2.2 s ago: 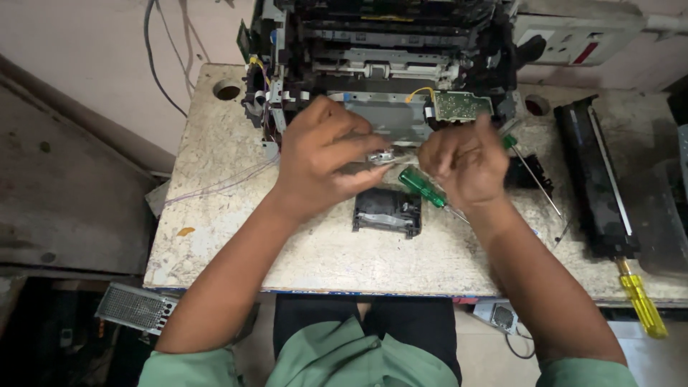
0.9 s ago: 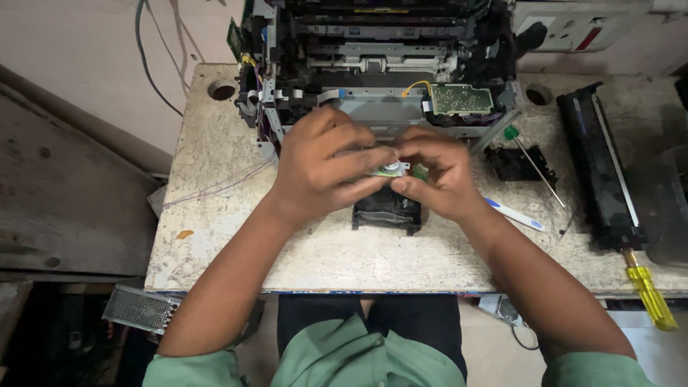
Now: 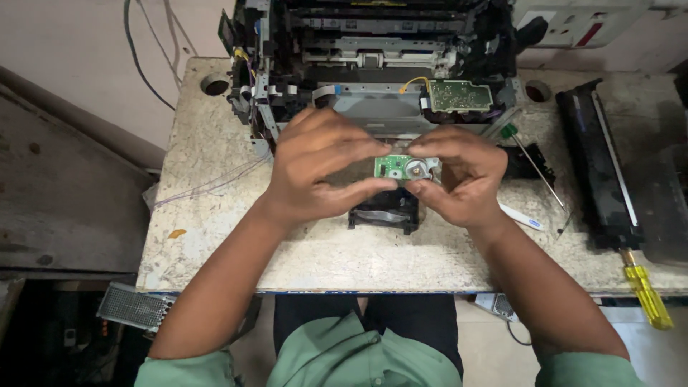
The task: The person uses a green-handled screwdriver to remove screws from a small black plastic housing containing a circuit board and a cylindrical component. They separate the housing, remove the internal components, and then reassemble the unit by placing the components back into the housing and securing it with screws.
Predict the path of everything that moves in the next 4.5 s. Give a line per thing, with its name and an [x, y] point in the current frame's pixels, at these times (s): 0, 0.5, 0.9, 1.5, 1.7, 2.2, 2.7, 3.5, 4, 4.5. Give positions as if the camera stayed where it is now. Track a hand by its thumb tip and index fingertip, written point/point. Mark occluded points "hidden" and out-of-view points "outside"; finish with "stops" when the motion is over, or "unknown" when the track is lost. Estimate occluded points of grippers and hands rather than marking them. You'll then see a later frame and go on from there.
small green circuit board with round motor: [406, 168] [406, 164] [405, 169] [390, 167] [390, 163] [388, 161] [386, 161] [389, 174] [382, 165] [381, 153]
left hand: [395, 189]/[387, 153] [391, 193]/[383, 149] [390, 187]/[384, 151] [386, 197]/[374, 151] [389, 199]/[381, 150] [389, 173]/[390, 141] [393, 178]/[388, 143] [392, 189]/[397, 157] [387, 178]/[388, 150] [381, 158]/[385, 132]
right hand: [411, 183]/[414, 150] [411, 181]/[414, 145] [414, 183]/[414, 153] [392, 179]/[397, 149] [389, 167]/[398, 143] [390, 165]/[398, 141] [392, 169]/[396, 149] [386, 203]/[404, 179] [386, 192]/[394, 161] [389, 166]/[393, 151]

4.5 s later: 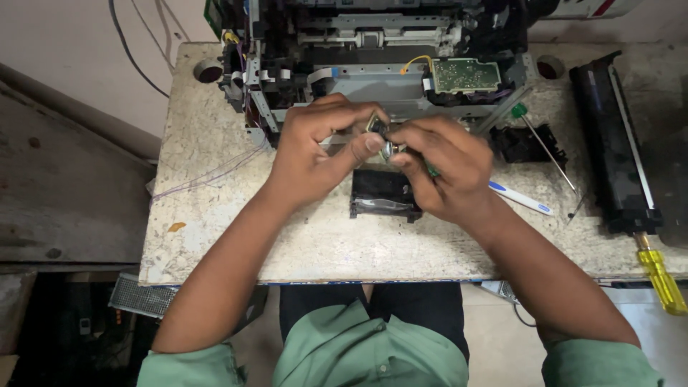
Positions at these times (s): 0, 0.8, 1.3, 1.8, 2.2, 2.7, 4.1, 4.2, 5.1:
small green circuit board with round motor: [382, 139] [383, 146] [380, 146] [379, 146] [379, 147] [381, 147] [384, 145] [384, 144] [388, 159]
left hand: [382, 144]/[386, 116] [379, 130]/[379, 122] [378, 132]/[378, 129] [380, 136]/[378, 128] [378, 136]/[380, 127] [373, 137]/[386, 125] [379, 159]/[385, 127] [378, 158]/[384, 127] [380, 154]/[386, 140]
right hand: [391, 153]/[395, 136] [405, 147]/[390, 137] [392, 155]/[389, 140] [417, 163]/[417, 178] [418, 161]/[406, 158] [395, 163]/[392, 147] [403, 166]/[415, 158] [402, 166]/[414, 158] [401, 176]/[396, 157]

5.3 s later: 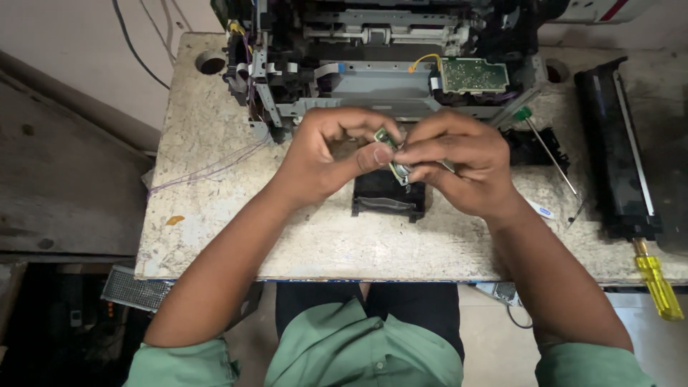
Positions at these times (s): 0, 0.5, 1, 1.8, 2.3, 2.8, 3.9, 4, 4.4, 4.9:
small green circuit board with round motor: [393, 158] [392, 156] [393, 155] [391, 140] [396, 126] [392, 136] [394, 144] [393, 144] [389, 145] [384, 140]
left hand: [389, 156]/[398, 137] [387, 152]/[395, 138] [388, 150]/[394, 134] [392, 144]/[386, 122] [391, 140]/[393, 105] [390, 140]/[397, 113] [390, 152]/[393, 124] [391, 152]/[394, 124] [388, 153]/[393, 128] [388, 144]/[393, 127]
right hand: [408, 175]/[402, 157] [405, 177]/[400, 153] [404, 167]/[398, 149] [405, 149]/[399, 128] [406, 138]/[411, 111] [400, 168]/[416, 137] [408, 177]/[417, 140] [406, 177]/[417, 141] [398, 177]/[411, 145] [559, 86]/[554, 85]

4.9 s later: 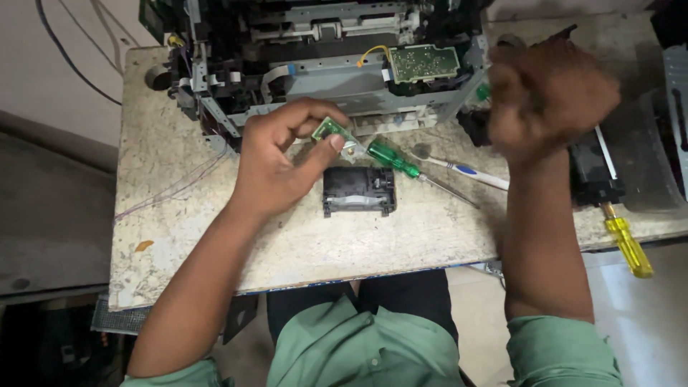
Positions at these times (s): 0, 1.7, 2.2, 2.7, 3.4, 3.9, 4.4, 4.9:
small green circuit board with round motor: [338, 137] hidden [333, 119] [332, 122] [331, 127] [346, 133] [360, 139] [374, 145]
right hand: [496, 64]/[494, 63] [305, 176]/[296, 177] [344, 165]/[330, 164] [335, 157]/[313, 154] [378, 155]/[357, 152] [363, 170]/[363, 145] [406, 140]/[412, 124] [551, 146]/[564, 141]

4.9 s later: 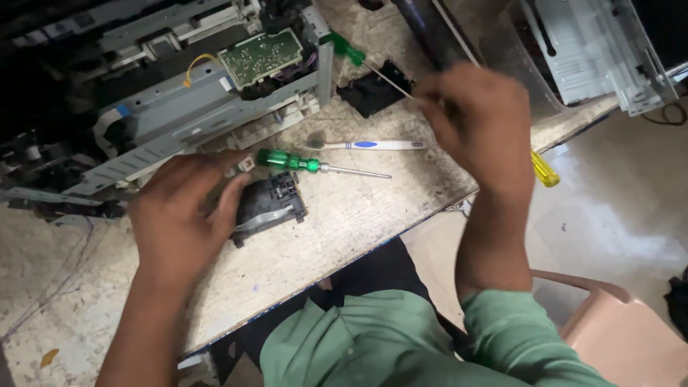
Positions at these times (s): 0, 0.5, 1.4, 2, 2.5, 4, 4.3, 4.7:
small green circuit board with round motor: [242, 166] [245, 170] [240, 176] [245, 177] [243, 178] [235, 174] [243, 172] [208, 150]
left hand: [242, 179]/[237, 158] [249, 178]/[241, 162] [242, 186]/[237, 166] [245, 186]/[240, 168] [241, 188]/[239, 169] [227, 177]/[227, 159] [245, 182]/[240, 161] [219, 160]/[204, 136]
right hand: [416, 102]/[424, 94] [448, 157]/[441, 131] [443, 161]/[433, 136] [491, 136]/[492, 128] [568, 105]/[563, 94] unknown

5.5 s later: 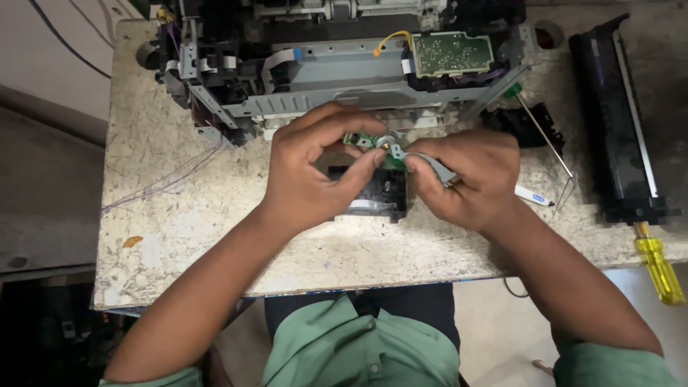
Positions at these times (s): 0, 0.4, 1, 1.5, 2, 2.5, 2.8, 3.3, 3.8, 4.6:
thin grey strip tool: [436, 169] [440, 172] [437, 173] [441, 167] [435, 159] [435, 156] [436, 161] [427, 164] [421, 151] [420, 156]
left hand: [380, 152]/[384, 126] [380, 149]/[384, 123] [382, 154]/[392, 126] [382, 157]/[393, 131] [367, 150]/[388, 132] [372, 155]/[389, 135] [369, 151]/[389, 132] [366, 151]/[387, 132] [360, 148]/[388, 129] [364, 154]/[386, 137]
right hand: [408, 158]/[412, 150] [412, 159]/[417, 152] [410, 160]/[412, 154] [412, 157]/[413, 150] [410, 152]/[409, 153] [407, 152]/[404, 156] [408, 154]/[402, 157] [406, 155]/[402, 158] [399, 147]/[395, 160] [399, 153]/[398, 166]

